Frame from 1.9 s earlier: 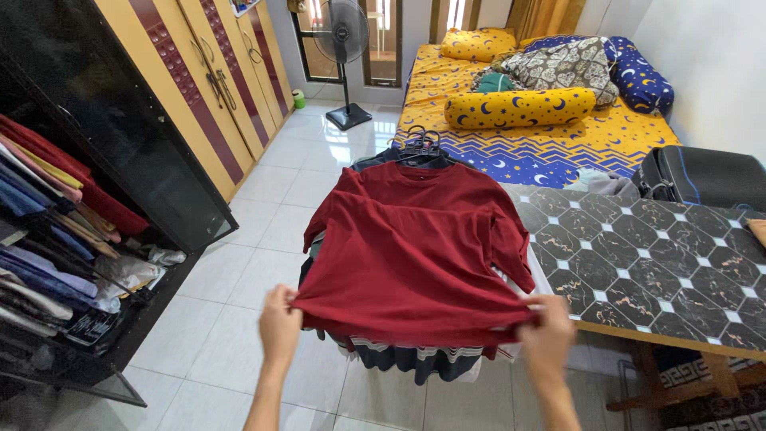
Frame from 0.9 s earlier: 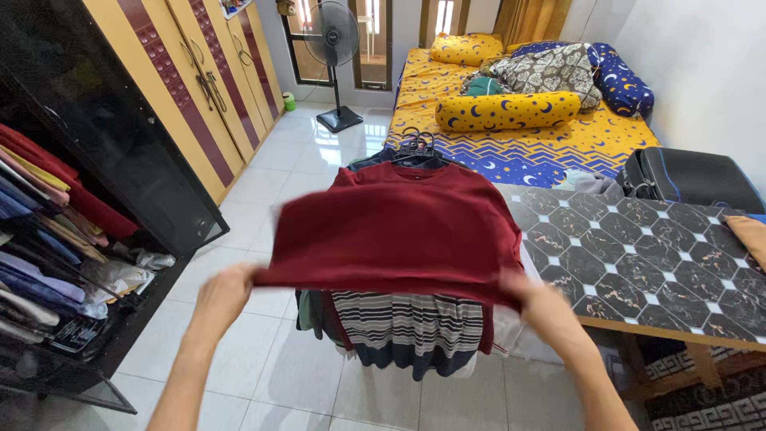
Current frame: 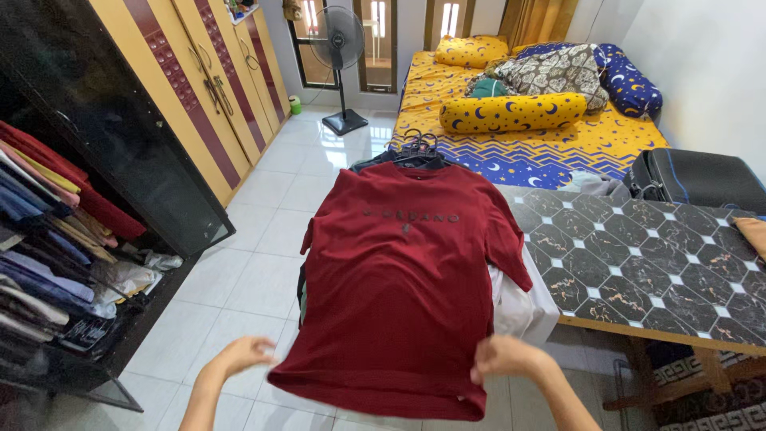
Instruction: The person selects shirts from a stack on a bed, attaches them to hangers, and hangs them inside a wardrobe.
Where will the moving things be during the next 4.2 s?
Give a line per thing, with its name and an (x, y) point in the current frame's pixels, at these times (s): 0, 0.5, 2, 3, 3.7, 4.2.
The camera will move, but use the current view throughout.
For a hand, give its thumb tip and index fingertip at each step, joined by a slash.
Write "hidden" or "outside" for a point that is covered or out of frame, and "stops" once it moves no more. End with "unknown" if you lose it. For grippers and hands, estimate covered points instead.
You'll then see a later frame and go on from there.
maroon T-shirt on a black hanger: (405, 281) (391, 264) (389, 212) (168, 276) (147, 357) (46, 297)
left hand: (275, 358)/(276, 347) (317, 264)/(305, 265) (350, 158)/(348, 160) (13, 243)/(10, 245) (74, 372)/(70, 383) outside
right hand: (477, 375)/(484, 368) (463, 266)/(474, 262) (440, 160)/(441, 157) (169, 172)/(183, 169) (181, 277)/(185, 275) (161, 207)/(170, 202)

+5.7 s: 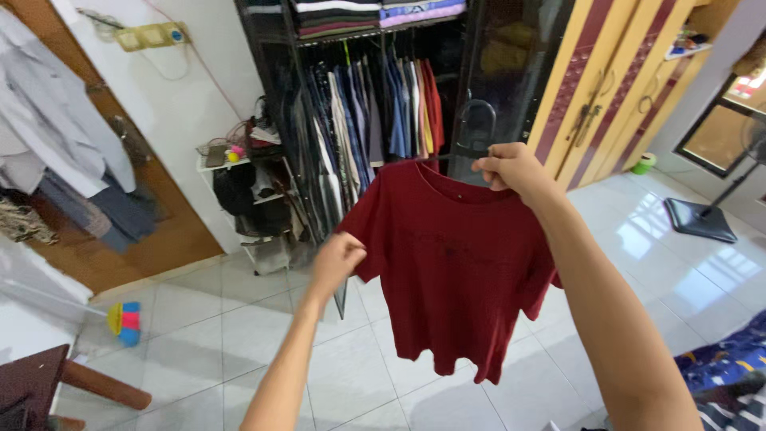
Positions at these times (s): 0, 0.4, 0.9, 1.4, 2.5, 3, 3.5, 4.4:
maroon T-shirt on a black hanger: (449, 266) (452, 248) (450, 230) (443, 241) (506, 186) (510, 165) (495, 143) (488, 123)
left hand: (361, 254)/(358, 250) (441, 289)/(464, 319) (359, 247)/(362, 238) (356, 265)/(352, 252) (408, 135)/(397, 114) (421, 125)/(413, 105) (432, 112)/(431, 94) (426, 123)/(426, 119)
right hand: (482, 161)/(482, 169) (482, 167)/(477, 145) (476, 137)/(485, 120) (469, 131)/(473, 123) (531, 143)/(526, 128) (526, 128)/(519, 116) (519, 118)/(512, 109) (501, 113)/(497, 109)

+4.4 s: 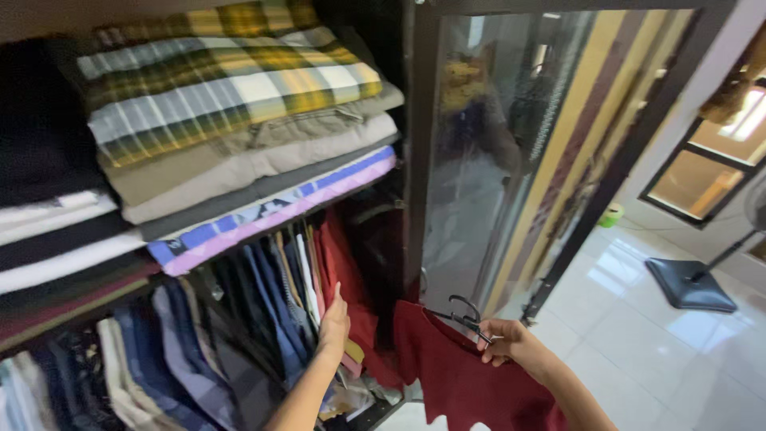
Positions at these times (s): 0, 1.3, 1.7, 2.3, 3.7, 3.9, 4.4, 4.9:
maroon T-shirt on a black hanger: (469, 381) (388, 292) (374, 282) (372, 300) (377, 289) (372, 291) (356, 265) (359, 287)
left hand: (341, 325)/(341, 310) (342, 351)/(362, 297) (323, 291)/(326, 252) (328, 280)/(330, 248) (325, 279)/(326, 248) (326, 277)/(328, 246) (332, 282)/(329, 245) (307, 284)/(291, 244)
right hand: (490, 350)/(479, 340) (353, 212)/(346, 199) (322, 189)/(321, 186) (342, 242)/(337, 231) (369, 341)/(370, 329) (380, 351)/(380, 343) (365, 272)/(365, 265) (330, 241)/(315, 216)

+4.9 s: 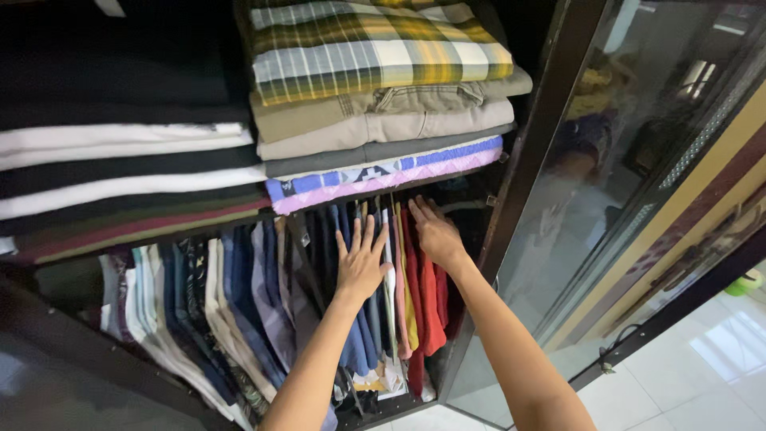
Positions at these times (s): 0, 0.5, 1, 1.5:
left hand: (390, 265)/(385, 222) (384, 273)/(375, 224) (306, 376)/(285, 299) outside
right hand: (421, 228)/(413, 201) (419, 255)/(431, 204) (423, 391)/(466, 299) outside

